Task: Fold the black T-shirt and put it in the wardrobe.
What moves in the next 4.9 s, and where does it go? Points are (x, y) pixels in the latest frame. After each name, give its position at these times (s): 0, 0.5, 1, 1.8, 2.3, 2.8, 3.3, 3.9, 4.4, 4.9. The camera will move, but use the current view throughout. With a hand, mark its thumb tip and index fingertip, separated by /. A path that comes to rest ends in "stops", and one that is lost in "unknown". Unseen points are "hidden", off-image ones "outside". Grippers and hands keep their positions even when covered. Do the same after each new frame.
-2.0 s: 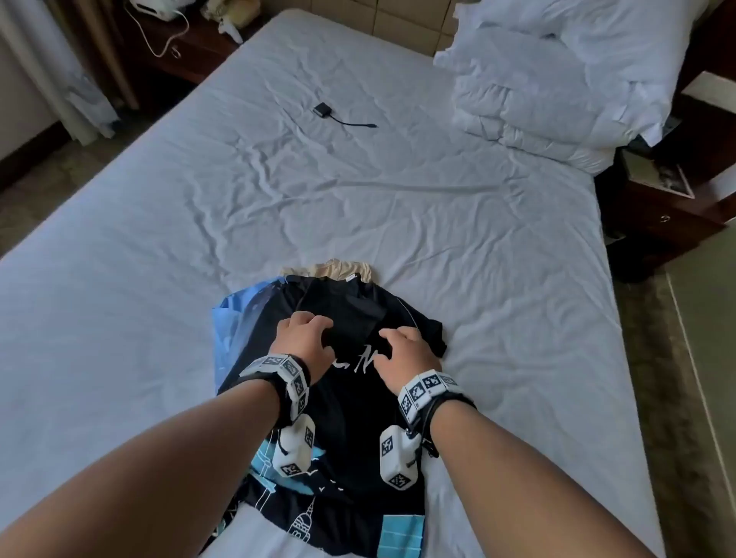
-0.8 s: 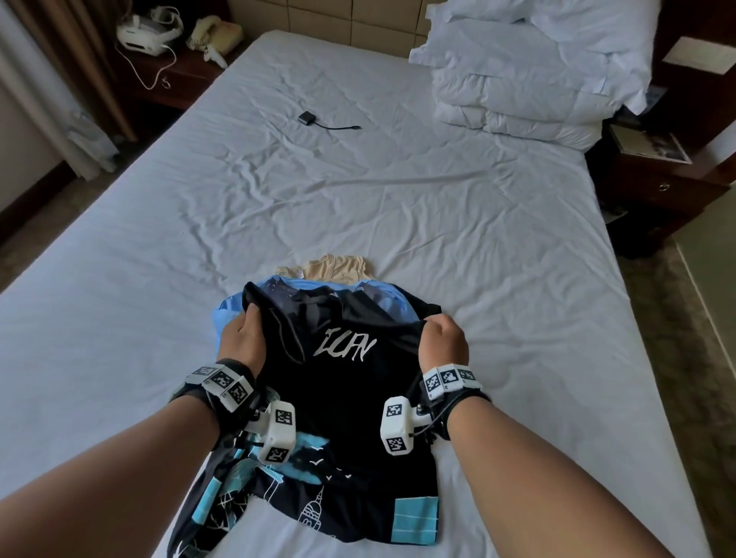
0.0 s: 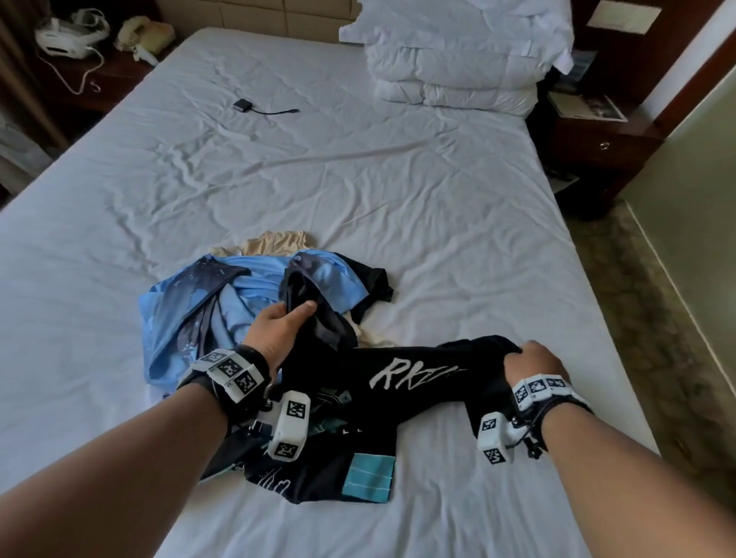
black printed T-shirt: (362, 403) (411, 375) (405, 377) (391, 364) (403, 380) (399, 388) (408, 437) (419, 462) (411, 456) (417, 479)
pile of blue, beige and black clothes: (241, 305) (241, 305) (241, 305) (186, 313) (206, 255) stops
left hand: (313, 304)/(317, 315) (338, 292)/(341, 278) (355, 317)/(356, 326) (299, 319)/(286, 320) (329, 478)/(321, 411) (281, 458)/(287, 449) (280, 515)/(277, 524) (318, 525)/(296, 530) (288, 521)/(287, 522) (291, 540)/(276, 554)
right hand: (520, 360)/(520, 362) (567, 305)/(568, 312) (488, 327)/(511, 302) (412, 372)/(407, 340) (362, 456)/(383, 417) (421, 474)/(425, 434) (529, 542)/(513, 521) (580, 555)/(577, 530) outside outside

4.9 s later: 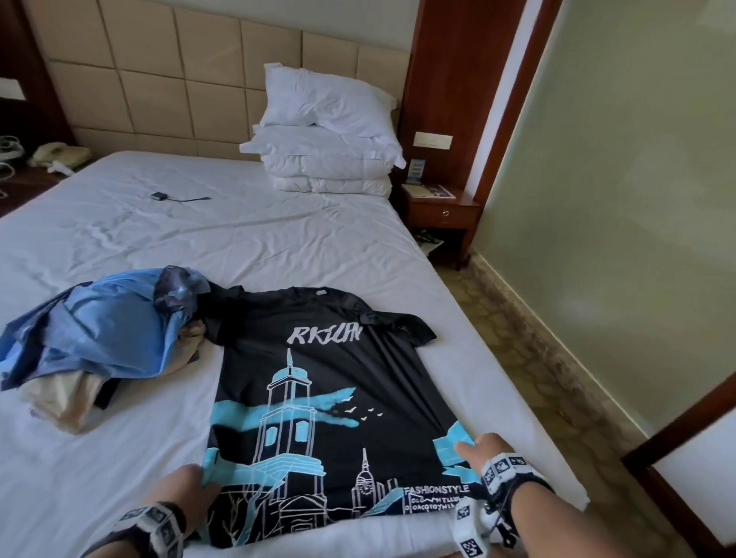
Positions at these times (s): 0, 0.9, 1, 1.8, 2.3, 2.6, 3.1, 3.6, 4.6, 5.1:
black printed T-shirt: (325, 408) (334, 425) (334, 425) (327, 377) (355, 363) (351, 369) (354, 366) (358, 369) (353, 374) (362, 378)
left hand: (217, 481)/(202, 495) (244, 412)/(223, 430) (270, 392)/(252, 406) (375, 321)/(380, 317) (377, 292)/(380, 278) (391, 306)/(381, 297) (387, 301)/(391, 288) (366, 304)/(373, 300) (365, 324)/(365, 311) (381, 336)/(381, 323)
right hand: (461, 448)/(473, 460) (447, 393)/(453, 392) (432, 373)/(431, 366) (412, 321)/(418, 328) (412, 313)/(424, 298) (421, 312)/(431, 323) (442, 298)/(455, 287) (455, 298)/(451, 305) (444, 318)/(453, 308) (455, 330)/(464, 311)

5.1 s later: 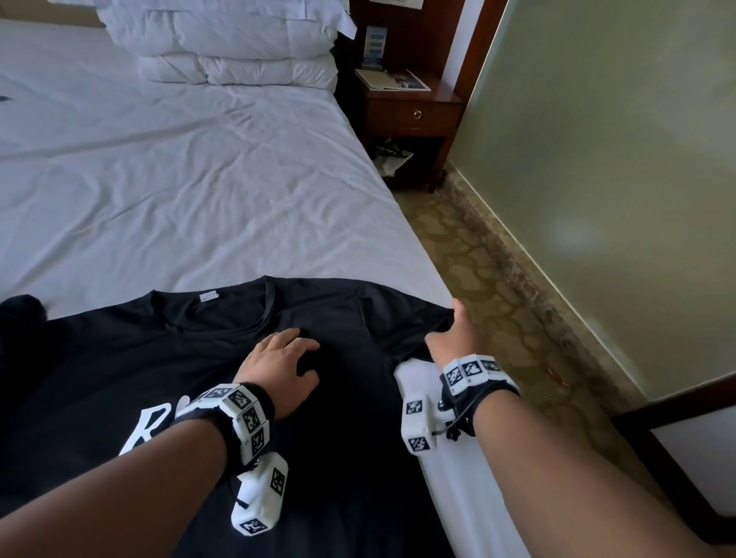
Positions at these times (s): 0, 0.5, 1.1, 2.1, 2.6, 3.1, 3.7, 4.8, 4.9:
black printed T-shirt: (282, 460) (241, 466) (241, 466) (241, 466) (241, 466) (250, 438) (145, 523) (217, 510) (216, 512)
pile of blue, beige and black clothes: (17, 316) (17, 316) (17, 316) outside outside outside stops
left hand: (316, 369)/(318, 337) (209, 402)/(222, 382) outside outside outside outside outside outside outside
right hand: (444, 338)/(456, 299) (376, 347)/(379, 312) outside outside outside outside outside (111, 363)/(139, 343) (121, 375)/(150, 334)

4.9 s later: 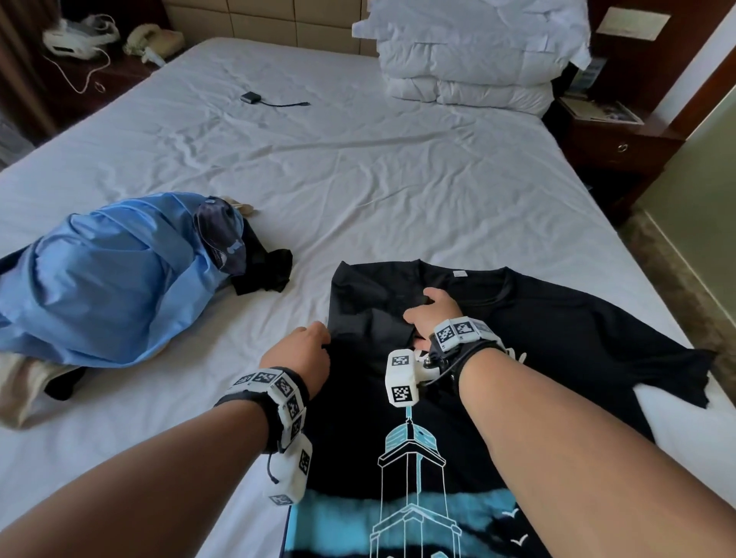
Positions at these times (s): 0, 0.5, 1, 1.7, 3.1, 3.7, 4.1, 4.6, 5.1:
black printed T-shirt: (454, 443) (455, 471) (455, 471) (480, 400) (454, 388) (459, 479) stops
left hand: (319, 346)/(325, 336) (381, 339)/(378, 325) (579, 385)/(583, 379) (708, 415)/(689, 377) (581, 374)/(582, 377) (545, 384)/(550, 387) (508, 452)/(513, 450) outside/(439, 509) outside
right hand: (409, 313)/(421, 290) (458, 340)/(462, 319) (650, 384)/(633, 364) (703, 344)/(679, 351) (624, 338)/(610, 341) (608, 422)/(593, 381) (630, 500)/(599, 441) outside/(641, 549) outside

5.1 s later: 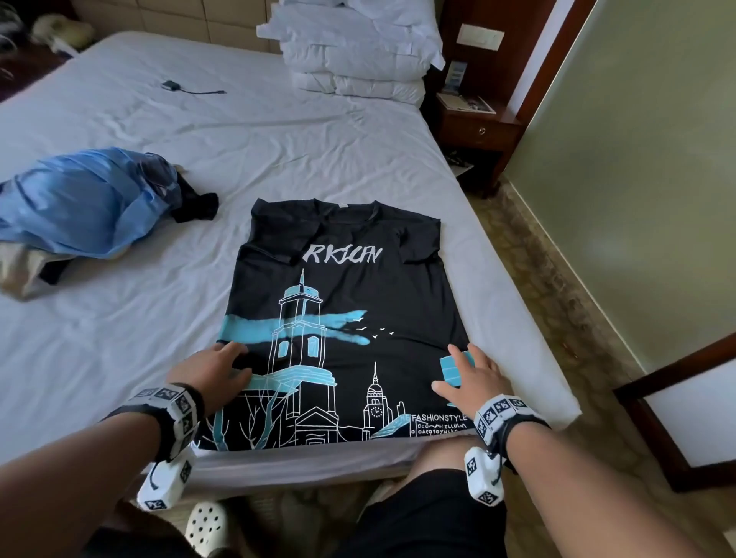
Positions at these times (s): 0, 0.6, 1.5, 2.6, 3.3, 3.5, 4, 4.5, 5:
black printed T-shirt: (339, 324) (339, 324) (347, 320) (347, 315) (339, 292) (338, 290) (337, 281) stops
left hand: (250, 367)/(247, 346) (231, 389)/(225, 363) (216, 422)/(223, 388) (196, 380)/(215, 370) (215, 301)/(222, 300) (222, 274)/(218, 288) (244, 221)/(230, 241) (253, 193)/(243, 212) (257, 190)/(248, 208)
right hand: (436, 382)/(452, 346) (454, 395)/(482, 366) (466, 408)/(476, 382) (488, 381)/(470, 346) (482, 287)/(473, 301) (482, 271)/(473, 288) (467, 240)/(460, 256) (445, 214)/(440, 231) (429, 201)/(428, 220)

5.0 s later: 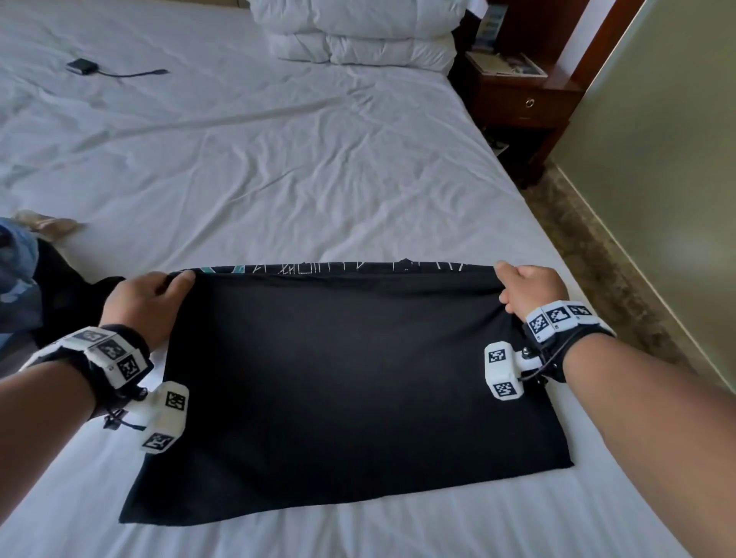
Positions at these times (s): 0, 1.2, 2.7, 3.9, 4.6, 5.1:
black printed T-shirt: (345, 385) (336, 350) (326, 378) (249, 401) (230, 401) (223, 395)
left hand: (192, 271)/(179, 304) (441, 382)/(434, 391) (509, 441)/(514, 423) (198, 487)/(187, 495) (107, 530)/(110, 516) (165, 484)/(130, 480)
right hand: (504, 263)/(501, 295) (510, 300)/(514, 279) (494, 262)/(486, 267) (292, 247)/(284, 247) (197, 285)/(197, 264) (298, 357)/(300, 332)

